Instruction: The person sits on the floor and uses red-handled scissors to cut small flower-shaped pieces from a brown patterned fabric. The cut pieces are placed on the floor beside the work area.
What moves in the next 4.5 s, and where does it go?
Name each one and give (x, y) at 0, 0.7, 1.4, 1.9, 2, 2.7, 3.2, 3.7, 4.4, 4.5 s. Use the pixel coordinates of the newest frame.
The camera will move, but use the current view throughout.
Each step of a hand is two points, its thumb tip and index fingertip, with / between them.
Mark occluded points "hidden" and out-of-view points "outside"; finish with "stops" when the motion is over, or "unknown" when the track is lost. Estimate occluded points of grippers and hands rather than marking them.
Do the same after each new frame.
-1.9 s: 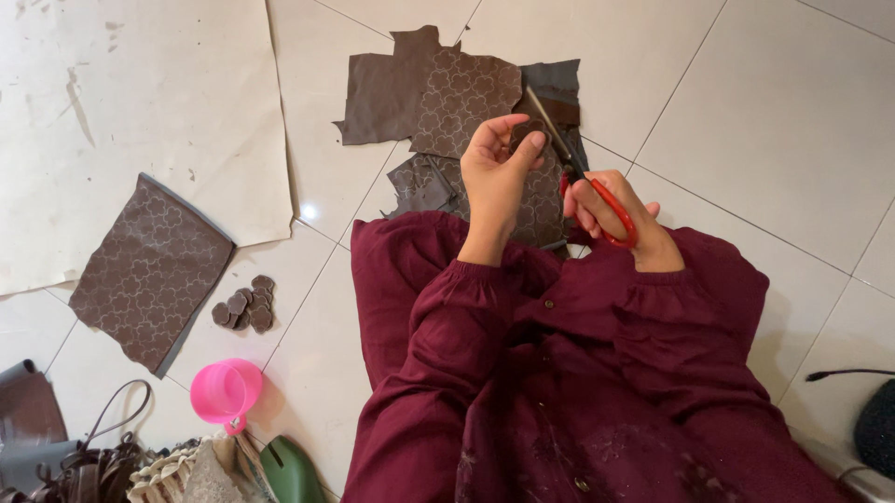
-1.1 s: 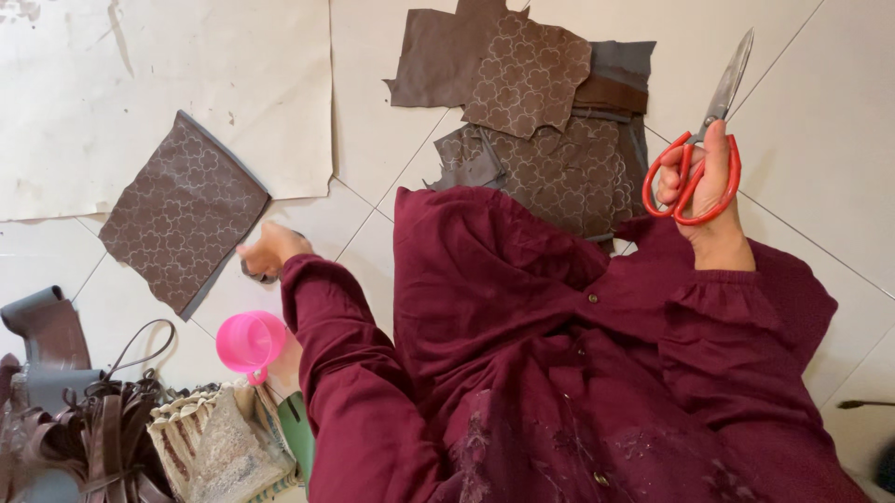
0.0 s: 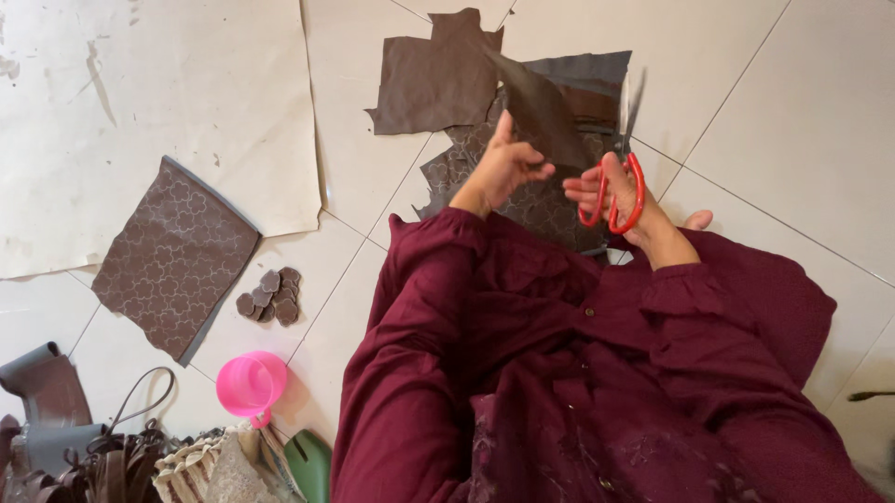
red-handled scissors: (621, 154) (769, 113) (589, 190) (578, 193) (579, 190) (586, 183) (592, 179) (601, 180) stops
brown flower-patterned fabric sheet: (540, 112) (611, 142) (493, 89) (507, 91) (509, 91) (518, 94) (522, 96) (529, 99) (535, 102) (536, 98)
left hand: (539, 151)/(521, 100) (539, 181)/(562, 164) (523, 124)/(528, 115) (547, 139)/(547, 138) (549, 141)/(549, 141) (558, 149)/(557, 145) (557, 148)/(558, 150) (556, 151)/(557, 150) (553, 151)/(540, 145) (553, 152)/(542, 143)
right hand: (601, 141)/(579, 167) (710, 147)/(726, 121) (569, 199)/(586, 207) (556, 203)/(566, 205) (557, 200)/(564, 200) (574, 192)/(570, 202) (583, 192)/(584, 203) (597, 193)/(600, 206) (599, 194)/(606, 209) (601, 194)/(607, 210)

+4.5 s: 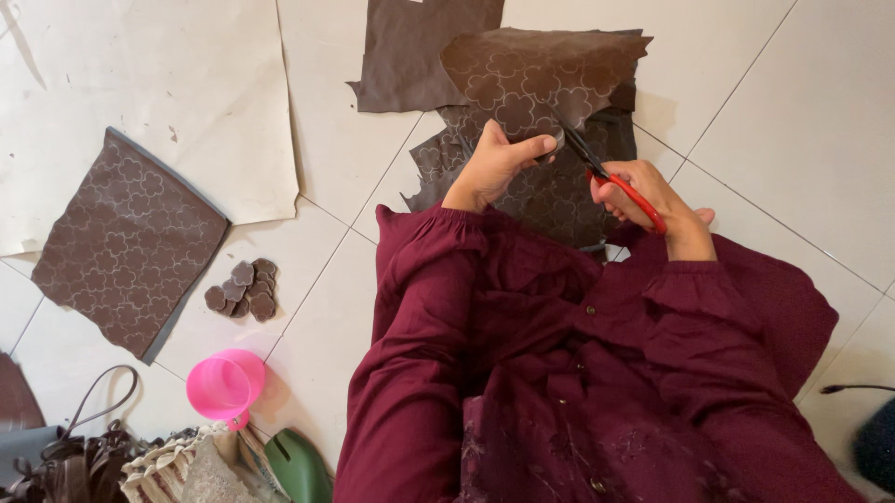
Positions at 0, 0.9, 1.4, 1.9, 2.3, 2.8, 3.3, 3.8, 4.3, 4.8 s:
red-handled scissors: (601, 172) (597, 182) (592, 181) (585, 182) (585, 179) (579, 184) (575, 183) stops
brown flower-patterned fabric sheet: (540, 78) (544, 92) (539, 89) (538, 89) (532, 101) (534, 87) (524, 77) (522, 73) (527, 67) (528, 76)
left hand: (552, 137)/(539, 126) (540, 151)/(538, 129) (540, 151)/(540, 132) (542, 152)/(539, 129) (535, 134)/(533, 117) (536, 142)/(522, 105) (536, 139)/(522, 102) (537, 138)/(523, 102) (536, 142)/(526, 105) (532, 133)/(532, 103)
right hand: (603, 187)/(603, 200) (606, 197)/(603, 218) (605, 192)/(601, 217) (596, 186)/(594, 220) (584, 184)/(592, 215) (603, 189)/(583, 223) (587, 183)/(577, 216) (584, 184)/(572, 212) (589, 188)/(578, 215) (573, 179)/(572, 208)

